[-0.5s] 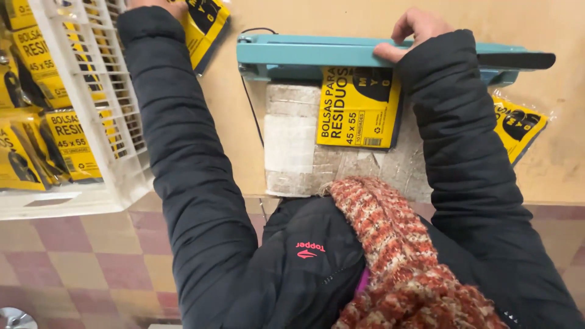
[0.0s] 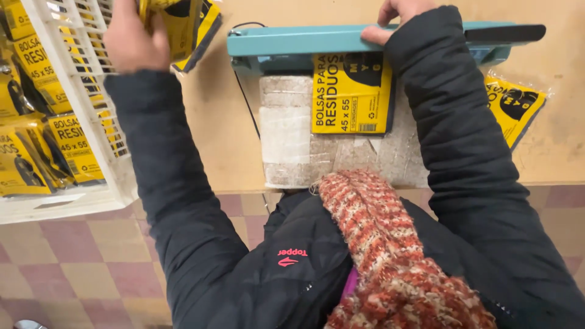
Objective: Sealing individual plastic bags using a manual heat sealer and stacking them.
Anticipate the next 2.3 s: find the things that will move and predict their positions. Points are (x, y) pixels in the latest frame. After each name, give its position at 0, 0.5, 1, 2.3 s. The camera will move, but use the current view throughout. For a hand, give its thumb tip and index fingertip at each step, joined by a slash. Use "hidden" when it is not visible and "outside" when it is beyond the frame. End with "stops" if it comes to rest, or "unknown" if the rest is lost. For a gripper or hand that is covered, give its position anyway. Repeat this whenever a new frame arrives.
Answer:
teal manual heat sealer: (375, 44) (378, 40) (386, 43) (373, 60)
yellow packet of trash bags: (174, 23) (304, 162) (362, 149) (356, 139)
left hand: (155, 20)/(143, 0) (281, 161)/(285, 146) (347, 128)/(350, 110) (331, 115)/(332, 112)
right hand: (367, 33)/(387, 19) (369, 28)/(385, 26) (407, 40)/(410, 38) (397, 112)/(393, 105)

